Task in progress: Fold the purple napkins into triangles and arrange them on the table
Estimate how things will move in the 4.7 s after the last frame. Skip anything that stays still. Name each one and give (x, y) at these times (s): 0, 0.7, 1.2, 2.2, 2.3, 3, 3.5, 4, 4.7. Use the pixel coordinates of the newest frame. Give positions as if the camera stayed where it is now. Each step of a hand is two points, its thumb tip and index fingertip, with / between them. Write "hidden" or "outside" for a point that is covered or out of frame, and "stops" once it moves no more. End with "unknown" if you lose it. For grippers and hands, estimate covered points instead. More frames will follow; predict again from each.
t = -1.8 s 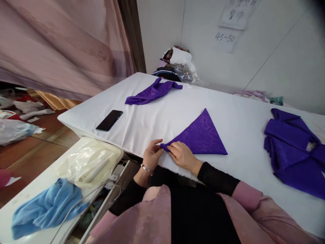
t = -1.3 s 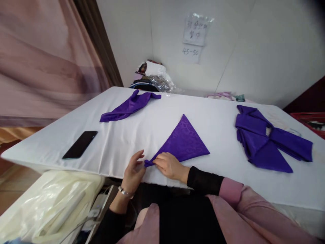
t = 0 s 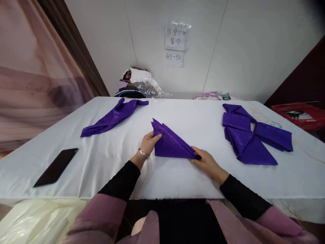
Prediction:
purple napkin: (170, 145) (174, 143) (173, 142) (173, 142) (174, 143) (175, 144) (175, 144) (175, 144) (178, 153)
left hand: (163, 134)/(163, 134) (166, 129)/(165, 131) (165, 129)/(165, 130) (165, 129)/(164, 132) (165, 129)/(164, 132) (163, 130)/(163, 123) (170, 132)/(173, 132) (172, 132)/(173, 131) (169, 145)/(169, 143)
right hand: (193, 159)/(190, 147) (197, 153)/(195, 147) (198, 155)/(198, 149) (200, 154)/(202, 159) (200, 154)/(202, 159) (200, 154)/(202, 159) (199, 154)/(199, 156) (200, 153)/(199, 156) (209, 146)/(210, 149)

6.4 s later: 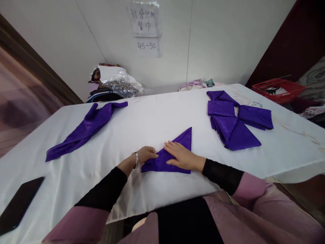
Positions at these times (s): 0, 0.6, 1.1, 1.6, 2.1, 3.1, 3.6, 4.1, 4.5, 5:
right hand: (167, 164)/(163, 147) (180, 137)/(179, 128) (172, 166)/(168, 150) (184, 130)/(182, 127) (184, 128)/(182, 126) (188, 136)/(188, 136) (185, 125)/(183, 124) (183, 129)/(180, 125) (181, 138)/(177, 135) (175, 163)/(171, 151)

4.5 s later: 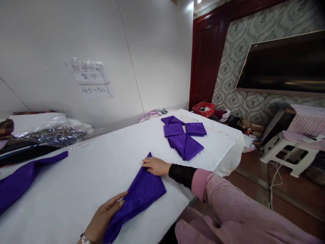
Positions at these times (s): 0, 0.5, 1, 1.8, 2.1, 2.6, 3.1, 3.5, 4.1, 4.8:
purple napkin: (142, 192) (142, 199) (149, 192) (158, 188) (158, 183) (159, 182) stops
left hand: (127, 199)/(129, 193) (126, 205)/(130, 198) (136, 201)/(140, 197) (150, 175)/(149, 176) (146, 177)/(146, 176) (145, 175)/(147, 178) (146, 178)/(143, 173) (146, 180)/(143, 173) (146, 181)/(144, 174) (147, 181)/(144, 178)
right hand: (147, 171)/(141, 169) (143, 204)/(137, 191) (153, 224)/(143, 199) (154, 178)/(153, 172) (154, 172)/(152, 167) (151, 166)/(149, 156) (150, 166)/(147, 156) (147, 166)/(143, 158) (147, 166)/(142, 158) (147, 160)/(143, 156)

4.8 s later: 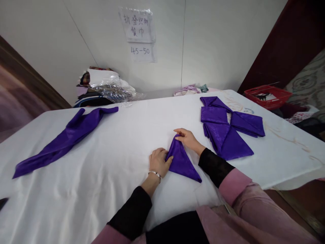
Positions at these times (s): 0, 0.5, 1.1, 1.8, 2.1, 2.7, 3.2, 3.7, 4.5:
purple napkin: (181, 161) (165, 139) (167, 163) (162, 158) stops
left hand: (171, 157)/(169, 153) (155, 140)/(156, 130) (164, 175)/(169, 169) (156, 146)/(165, 144) (158, 143)/(161, 147) (157, 140)/(158, 139) (161, 142)/(156, 143) (158, 139)/(157, 139) (165, 151)/(162, 150)
right hand: (176, 138)/(173, 132) (182, 132)/(176, 124) (186, 168)/(177, 167) unknown

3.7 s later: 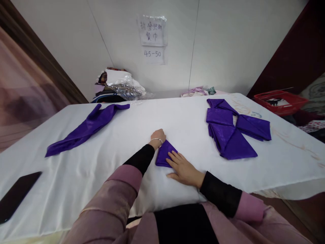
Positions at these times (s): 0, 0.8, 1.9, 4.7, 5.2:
purple napkin: (166, 154) (166, 152) (175, 154) (199, 103) (201, 104)
left hand: (164, 135)/(163, 135) (170, 146)/(168, 145) (177, 146)/(175, 143) unknown

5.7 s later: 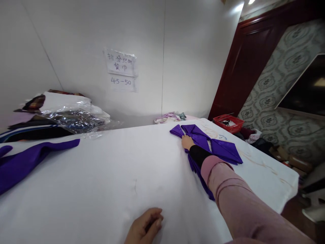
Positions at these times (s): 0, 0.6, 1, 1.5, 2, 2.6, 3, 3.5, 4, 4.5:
purple napkin: (18, 166) (18, 166) (18, 166) (18, 166) (18, 166) (18, 166) outside outside (15, 214) (112, 227)
left hand: (162, 219)/(163, 215) (165, 218)/(164, 210) (149, 207)/(153, 202) (96, 224)/(99, 216) unknown
right hand: (181, 141)/(182, 138) (171, 184)/(172, 177) (152, 225)/(149, 208) (152, 226)/(150, 217) (128, 233)/(120, 232) (133, 239)/(122, 232) (134, 241)/(124, 232) unknown

